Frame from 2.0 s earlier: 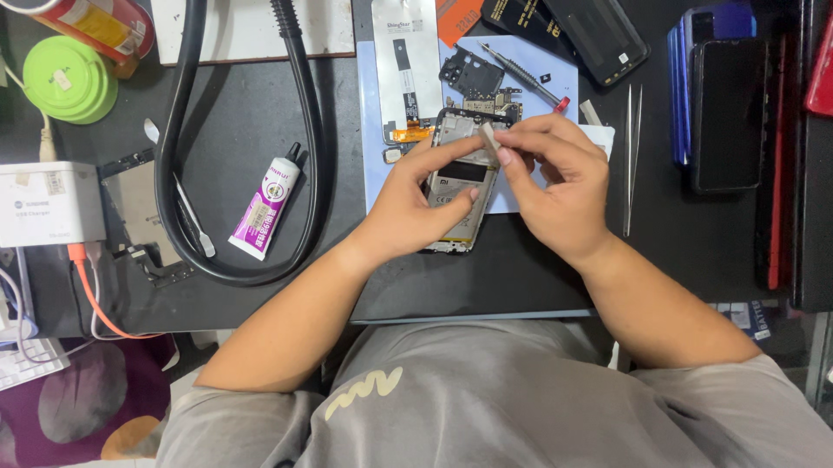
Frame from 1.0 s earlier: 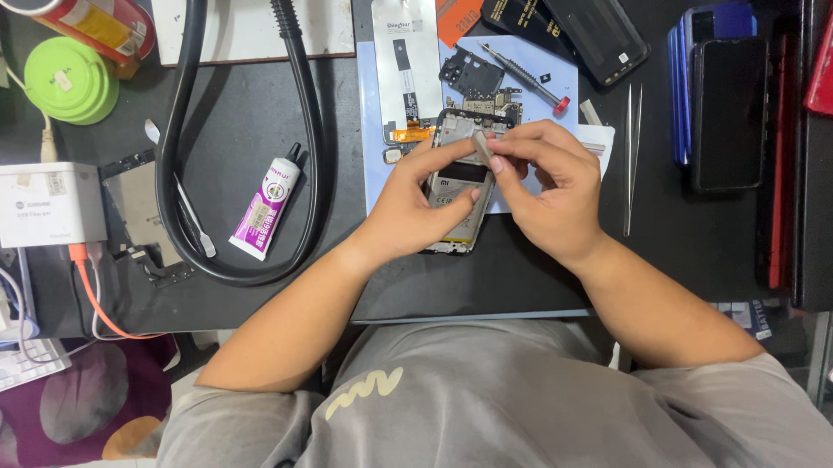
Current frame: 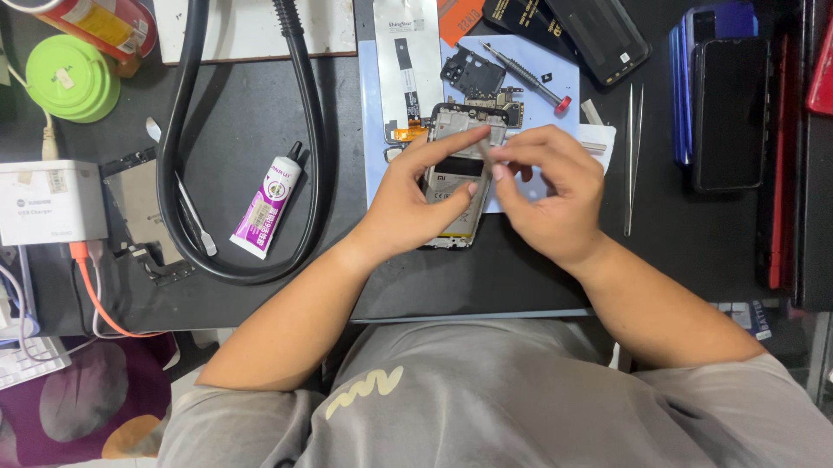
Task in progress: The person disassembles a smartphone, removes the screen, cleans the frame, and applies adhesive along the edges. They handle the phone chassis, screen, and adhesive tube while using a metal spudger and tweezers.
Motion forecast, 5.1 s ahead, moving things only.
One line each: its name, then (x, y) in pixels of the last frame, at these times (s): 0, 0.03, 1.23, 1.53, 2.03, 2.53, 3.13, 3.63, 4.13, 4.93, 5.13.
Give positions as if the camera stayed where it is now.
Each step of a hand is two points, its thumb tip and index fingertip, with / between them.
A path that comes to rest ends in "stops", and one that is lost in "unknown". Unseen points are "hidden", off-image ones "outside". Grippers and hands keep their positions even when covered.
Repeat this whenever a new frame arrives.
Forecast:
smartphone chassis with battery: (459, 175) (459, 176) (416, 157) (410, 157) (405, 151) (405, 154) (379, 140) (365, 158) (362, 165) outside outside
white and purple adhesive tube: (267, 205) (267, 205) (267, 205) (267, 205) (267, 205) (267, 205) (267, 205) (267, 205) (267, 205) (238, 209) (199, 169)
small gray metal blade strip: (488, 152) (492, 150) (622, 83) (609, 106) (619, 141) (634, 193) stops
left hand: (471, 189)/(484, 131) (470, 188)/(483, 130) (422, 132)/(405, 83) (414, 128)/(393, 76) (412, 111)/(389, 51) (416, 103)/(386, 36) (373, 86)/(345, 24) (312, 79)/(339, 13) (321, 86)/(388, 27) outside outside
right hand: (499, 164)/(499, 148) (505, 159)/(507, 144) (629, 88)/(627, 71) (628, 95)/(626, 77) (608, 85)/(627, 76) (483, 113)/(487, 103) (476, 141)/(496, 101) (412, 201)/(431, 191) (498, 96)/(539, 60) (270, 216)/(229, 197) (234, 220)/(199, 187)

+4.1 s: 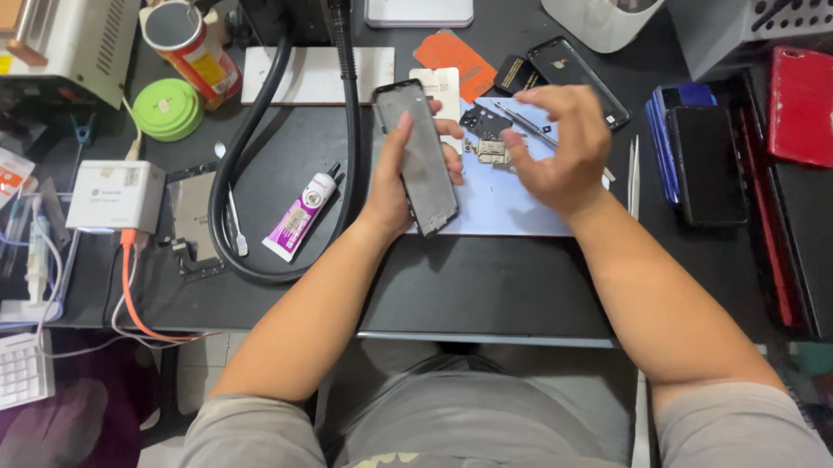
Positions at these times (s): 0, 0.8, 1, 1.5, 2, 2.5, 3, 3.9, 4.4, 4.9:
smartphone chassis with battery: (418, 157) (129, 168) (109, 170) (397, 113) (515, 227) (507, 217) (494, 221) stops
white and purple adhesive tube: (299, 216) (299, 230) (294, 176) (576, 56) (623, 99) (594, 96) (555, 135) (525, 155) (520, 154) (518, 150)
black adhesive tube cap: (335, 169) hidden hidden hidden (683, 77) (599, 57) (522, 110) hidden hidden (473, 151)
left hand: (400, 115)/(438, 104) (21, 163)/(97, 97) (6, 176)/(107, 103) (418, 132)/(422, 63) (528, 263)/(541, 194) (529, 258)/(522, 189) (517, 184)/(499, 153) (488, 146)/(469, 168) (482, 141)/(459, 164) (464, 133)/(449, 162)
right hand: (504, 130)/(527, 102) (329, 227)/(308, 202) (316, 203)/(306, 168) (567, 95)/(599, 67) (620, 91)/(644, 59) (577, 114)/(593, 81) (542, 148)/(545, 115) (516, 164)/(534, 134) (511, 168)/(520, 135) (517, 159)/(527, 137)

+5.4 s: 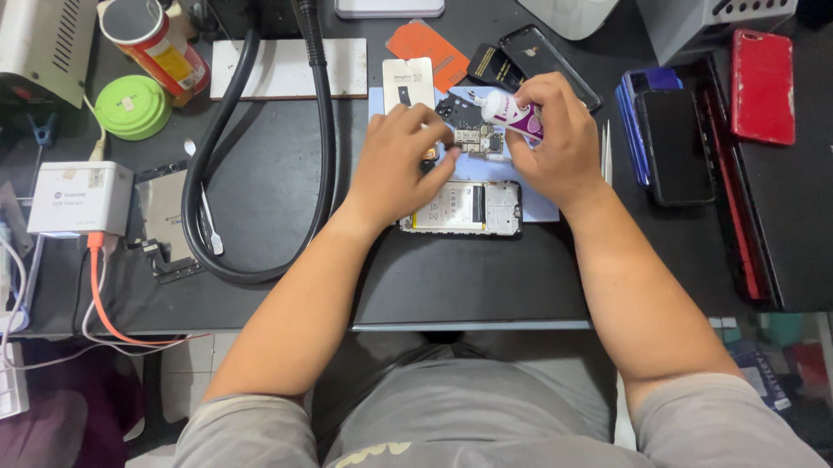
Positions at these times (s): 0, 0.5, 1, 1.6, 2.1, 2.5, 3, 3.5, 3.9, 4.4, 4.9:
smartphone chassis with battery: (461, 208) (461, 208) (464, 209) (428, 135) (428, 147) (370, 118) (359, 118) (386, 132) (372, 124) (417, 141) (423, 138)
white and purple adhesive tube: (517, 117) (515, 123) (516, 124) (583, 81) (549, 98) (563, 90) (535, 104) (509, 116) (510, 115) (482, 140) (473, 136)
left hand: (455, 155)/(446, 149) (470, 190)/(466, 162) (473, 243)/(475, 180) (393, 107)/(466, 109) (374, 92)/(460, 97) (293, 85)/(379, 53) (282, 94)/(363, 57) (318, 94)/(402, 71) (301, 96)/(392, 65) (370, 106)/(456, 110) (375, 102)/(455, 96)
right hand: (510, 127)/(524, 100) (510, 132)/(523, 104) (512, 131)/(526, 104) (560, 96)/(598, 60) (537, 115)/(560, 86) (551, 105)/(568, 81) (521, 117)/(544, 96) (494, 129)/(520, 101) (494, 131)/(523, 103) (472, 158)/(498, 126) (462, 153)/(488, 125)

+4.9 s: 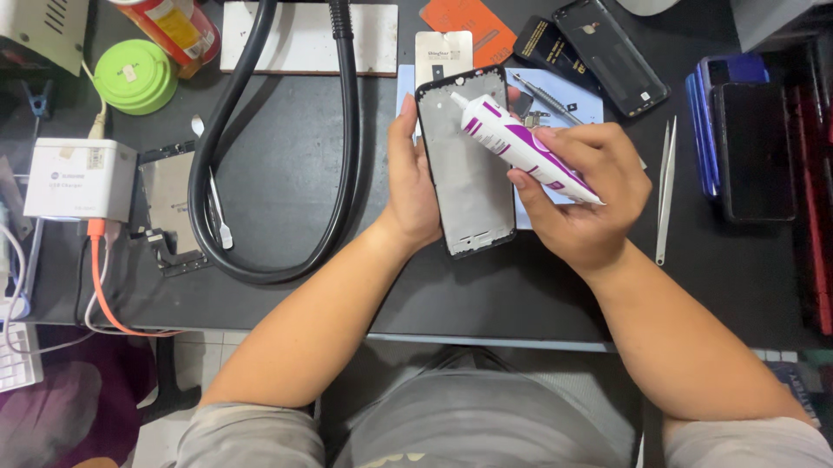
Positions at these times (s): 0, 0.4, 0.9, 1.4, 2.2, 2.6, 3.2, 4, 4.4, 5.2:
smartphone chassis with battery: (467, 162) (467, 167) (467, 171) (471, 167) (534, 86) (464, 171) (480, 181) (477, 176) (476, 171) (480, 169)
white and purple adhesive tube: (525, 148) (530, 149) (522, 152) (535, 147) (721, 37) (572, 169) (530, 160) (527, 152) stops
left hand: (405, 96)/(503, 91) (406, 98)/(509, 94) (410, 100)/(510, 99) (413, 90)/(515, 91) outside (396, 84)/(511, 89) (425, 102)/(522, 110) (424, 101)/(513, 105) stops
right hand: (509, 167)/(545, 137) (513, 168)/(550, 139) (506, 171)/(543, 143) (521, 161)/(557, 134) (680, 72)/(738, 15) (552, 178)/(591, 147) (520, 170)/(548, 141) (514, 164)/(543, 137) stops

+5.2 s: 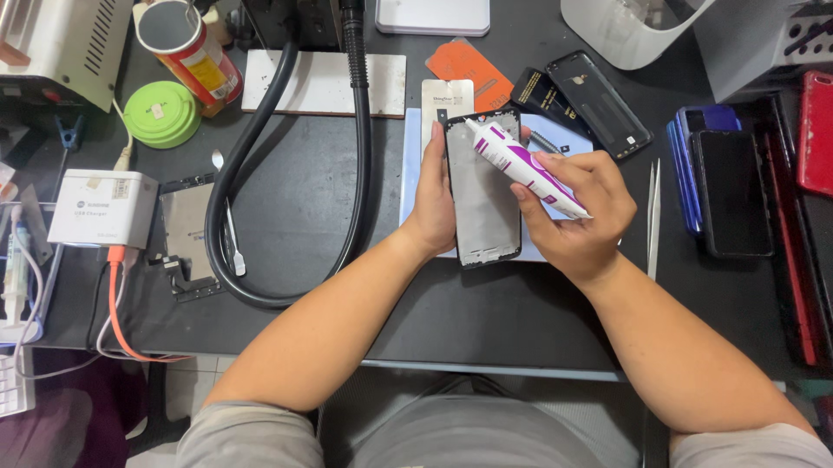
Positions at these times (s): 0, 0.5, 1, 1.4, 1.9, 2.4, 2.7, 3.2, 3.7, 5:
white and purple adhesive tube: (527, 169) (528, 172) (531, 181) (530, 184) (530, 187) (529, 187) (527, 189) (527, 191) stops
left hand: (436, 121)/(520, 126) (437, 123)/(519, 125) (432, 130)/(519, 130) (432, 131)/(516, 133) (432, 135)/(517, 138) (431, 135)/(516, 138) (430, 137)/(517, 141) (433, 138)/(522, 145) stops
right hand: (515, 182)/(542, 159) (516, 182)/(543, 161) (519, 190)/(547, 166) (518, 192)/(544, 168) (517, 195)/(544, 172) (516, 195)/(542, 172) (516, 196)/(541, 175) (516, 197)/(540, 176) (513, 198)/(538, 177) (509, 201)/(533, 183)

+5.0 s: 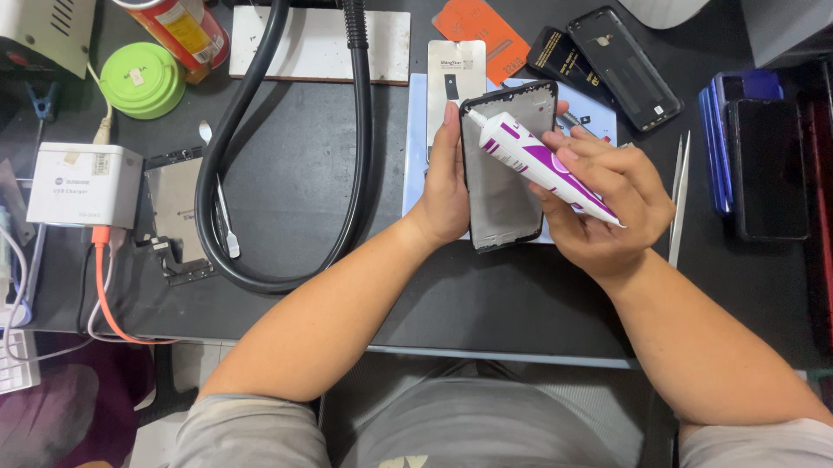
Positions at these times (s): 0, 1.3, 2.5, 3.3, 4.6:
smartphone chassis with battery: (505, 166) (505, 165) (499, 159) (494, 153) (493, 151)
white and purple adhesive tube: (544, 166) (536, 175) (522, 191) stops
left hand: (446, 101)/(546, 110) (448, 105)/(541, 106) (435, 104)/(529, 96) (426, 97)/(528, 92) (425, 95)/(528, 88)
right hand: (527, 173)/(558, 152) (521, 179)/(552, 161) (513, 191)/(535, 175) (509, 195)/(531, 182) (512, 199)/(536, 180)

